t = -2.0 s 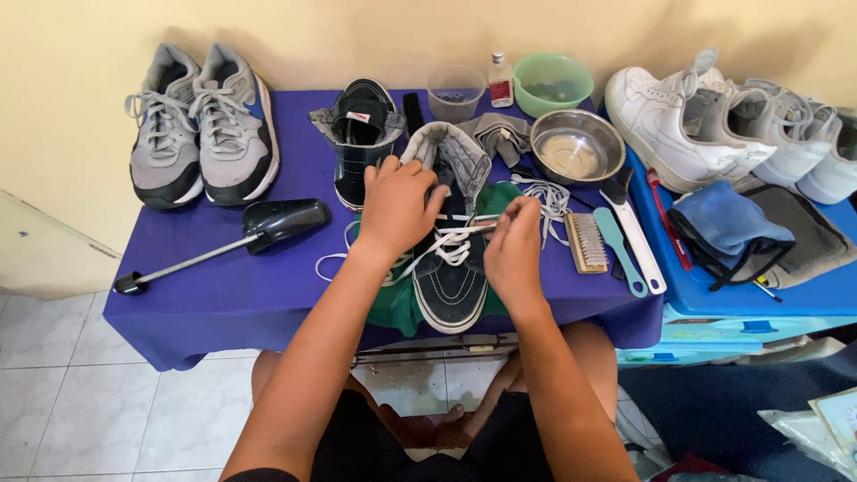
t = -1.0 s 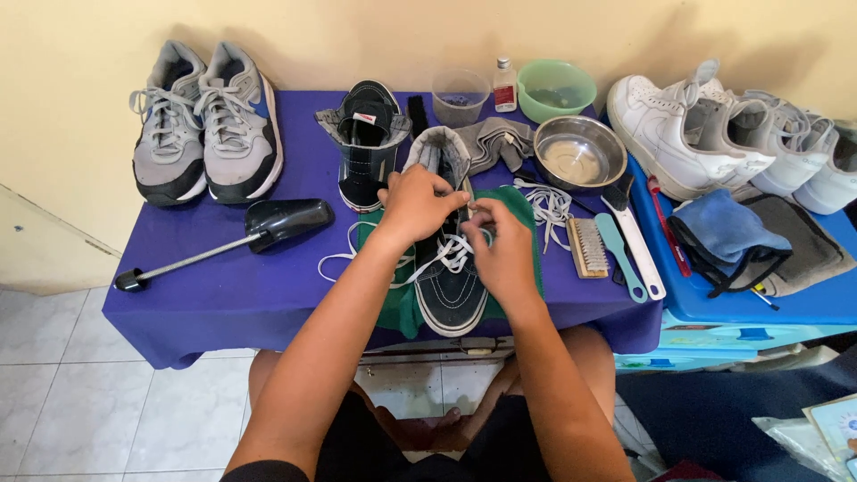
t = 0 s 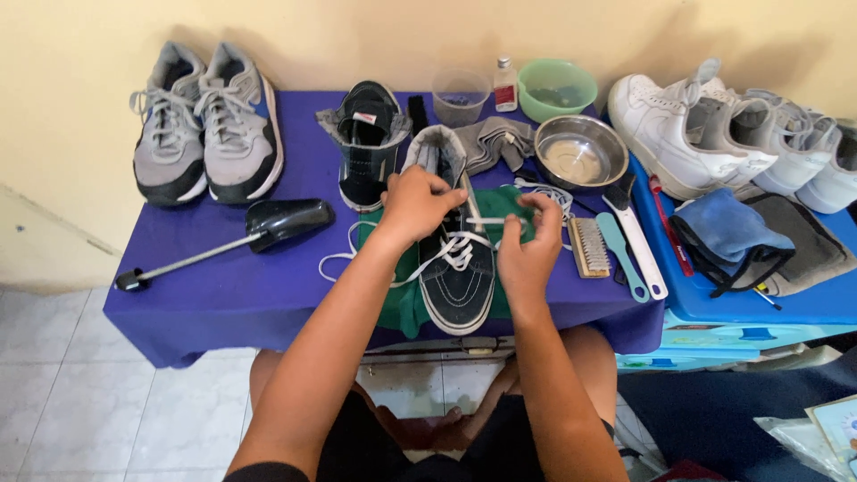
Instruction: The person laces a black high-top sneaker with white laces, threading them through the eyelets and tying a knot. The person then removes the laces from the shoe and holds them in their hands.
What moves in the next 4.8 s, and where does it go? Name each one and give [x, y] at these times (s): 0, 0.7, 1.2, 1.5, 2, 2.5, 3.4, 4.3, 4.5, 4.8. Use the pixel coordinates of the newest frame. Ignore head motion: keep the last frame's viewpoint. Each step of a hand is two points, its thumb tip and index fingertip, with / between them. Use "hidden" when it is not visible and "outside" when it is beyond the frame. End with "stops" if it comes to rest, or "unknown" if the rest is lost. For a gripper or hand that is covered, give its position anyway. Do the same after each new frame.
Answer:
black high-top sneaker: [451, 241] [458, 233] [464, 227] stops
white shoelace: [459, 245] [466, 237] [467, 236] [471, 231] [469, 236] [471, 234] [469, 242] [462, 249] stops
left hand: [467, 192]/[454, 206] [470, 176]/[459, 186] [468, 183]/[456, 187] [466, 179]/[457, 190] [471, 181]/[460, 193] [472, 182]/[461, 194] [457, 229]/[441, 233] [439, 246]/[437, 232] [448, 244]/[439, 232] [436, 248]/[434, 242]
right hand: [513, 219]/[523, 200] [532, 214]/[539, 230] [481, 210]/[478, 189] [571, 197]/[566, 193] [490, 204]/[486, 198] [520, 198]/[513, 198] [477, 223]/[472, 216] [468, 234]/[471, 215] [463, 240]/[470, 215] [460, 243]/[465, 219]

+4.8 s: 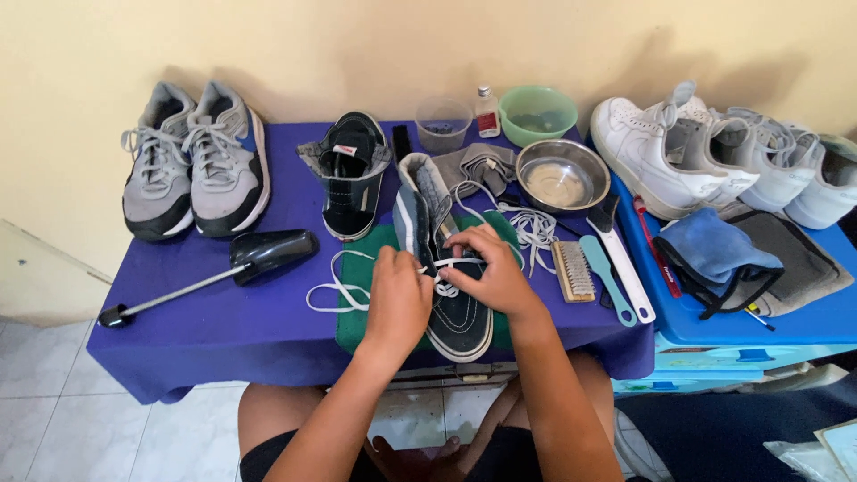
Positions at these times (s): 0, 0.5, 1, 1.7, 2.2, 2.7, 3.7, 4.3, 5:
white shoelace: [445, 278] [433, 280] [425, 282] [426, 285] [422, 285] [375, 285] [429, 285] [445, 278] [433, 280]
left hand: [418, 276]/[416, 270] [409, 267]/[389, 250] [390, 269]/[390, 270] [401, 276]/[409, 270] [392, 274]/[400, 254] [292, 272]/[287, 273] [388, 278]/[384, 269] [440, 243]/[421, 226] [416, 240]/[446, 233]
right hand: [441, 271]/[445, 247] [439, 272]/[445, 247] [441, 270]/[446, 250] [445, 272]/[446, 247] [447, 268]/[445, 240] [451, 268]/[448, 237] [451, 264]/[446, 251] [462, 256]/[455, 241] [445, 266]/[451, 246]

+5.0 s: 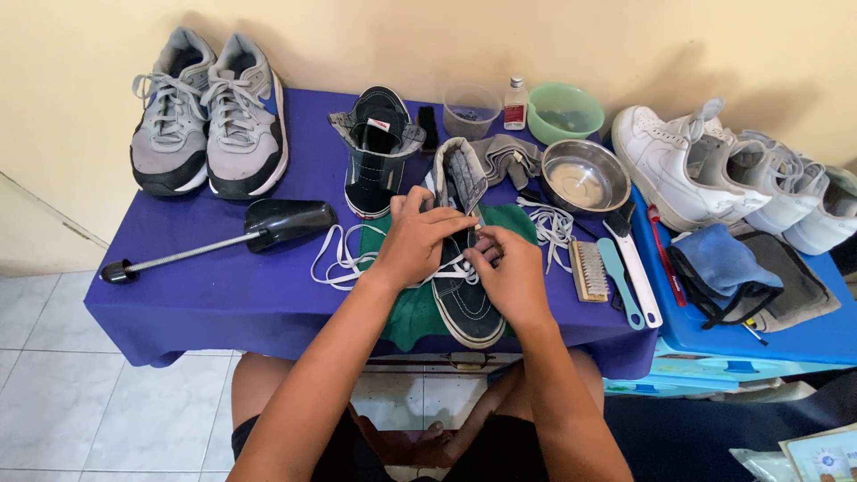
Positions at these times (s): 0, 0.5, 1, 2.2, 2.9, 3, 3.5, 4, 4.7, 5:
white shoelace: [453, 268] [469, 259] [474, 260] [473, 263] [482, 258] [482, 259] [486, 260] [483, 263] [464, 269] [464, 268]
left hand: [444, 226]/[475, 222] [435, 222]/[476, 215] [436, 223]/[474, 216] [436, 222]/[474, 217] [435, 222]/[474, 217] [437, 225]/[474, 218] [448, 227]/[482, 209] [447, 228]/[480, 208] [464, 242]/[469, 229] [465, 249]/[465, 241]
right hand: [466, 255]/[474, 235] [528, 238]/[535, 227] [536, 230]/[541, 211] [491, 246]/[488, 219] [574, 206]/[579, 199] [559, 212]/[566, 200] [529, 222]/[527, 214] [552, 241]/[546, 242] [472, 271]/[470, 255] [468, 266]/[465, 246]

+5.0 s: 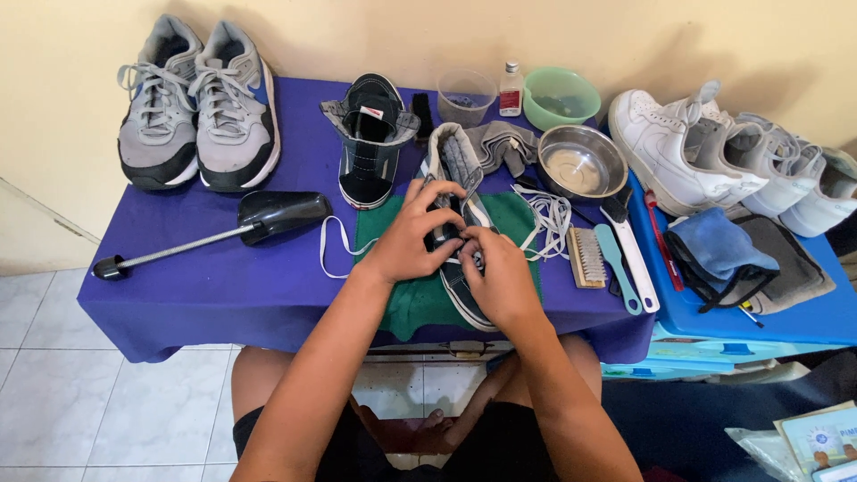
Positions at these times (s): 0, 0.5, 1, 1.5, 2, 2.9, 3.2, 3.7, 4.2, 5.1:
white shoelace: [461, 257] [466, 255] [470, 245] [480, 231] [451, 258] [442, 268] [439, 267] [430, 273] [433, 283] [455, 264]
left hand: [461, 238]/[461, 230] [465, 223]/[456, 216] [463, 215]/[449, 212] stops
right hand: [465, 256]/[462, 235] [462, 252]/[474, 231] [474, 256]/[479, 246] [441, 303]/[446, 304] [452, 246]/[464, 226] [436, 268]/[435, 261] [449, 254]/[456, 252] [442, 255]/[441, 250] [443, 249]/[461, 232] [423, 280]/[424, 271]

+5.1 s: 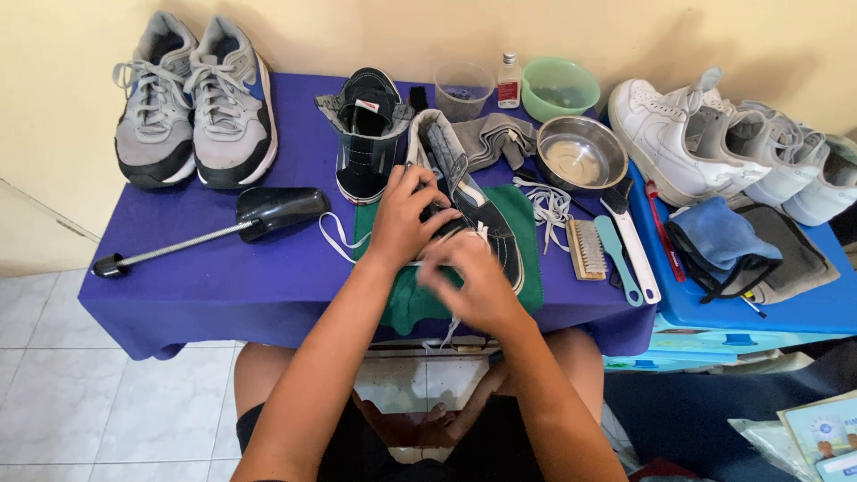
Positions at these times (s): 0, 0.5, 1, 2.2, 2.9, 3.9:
white shoelace: [453, 257] [471, 256] [471, 253] [472, 237] [472, 233] [481, 230]
left hand: [458, 207]/[443, 207] [453, 204]/[432, 213] [452, 217]/[454, 212] [451, 219]/[481, 203] stops
right hand: [420, 273]/[420, 265] [490, 225]/[482, 205] [488, 218]/[485, 209] [492, 213]/[503, 200] [487, 214]/[503, 192] [552, 211]/[554, 201]

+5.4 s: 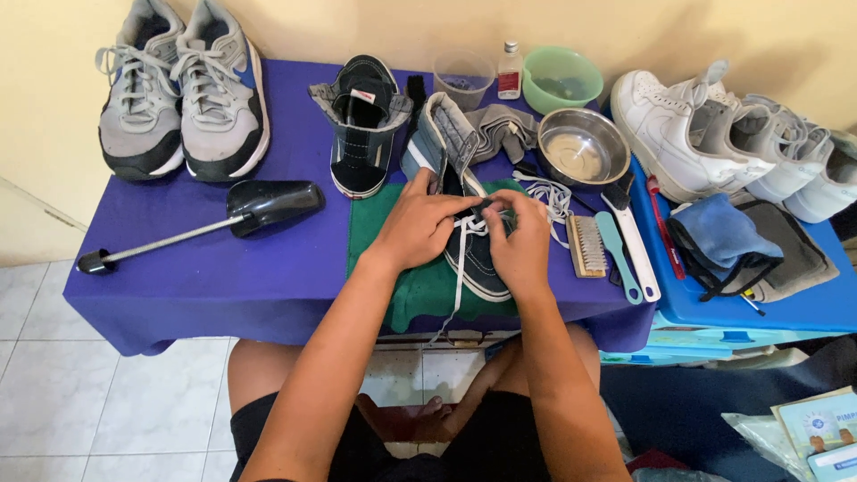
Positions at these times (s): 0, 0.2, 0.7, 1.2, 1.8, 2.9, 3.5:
right hand: [488, 212]/[492, 200] [521, 203]/[526, 202] [539, 210]/[552, 191] [559, 208]/[561, 198] [536, 207]/[557, 187] [480, 225]/[481, 209] [502, 214]/[505, 229]

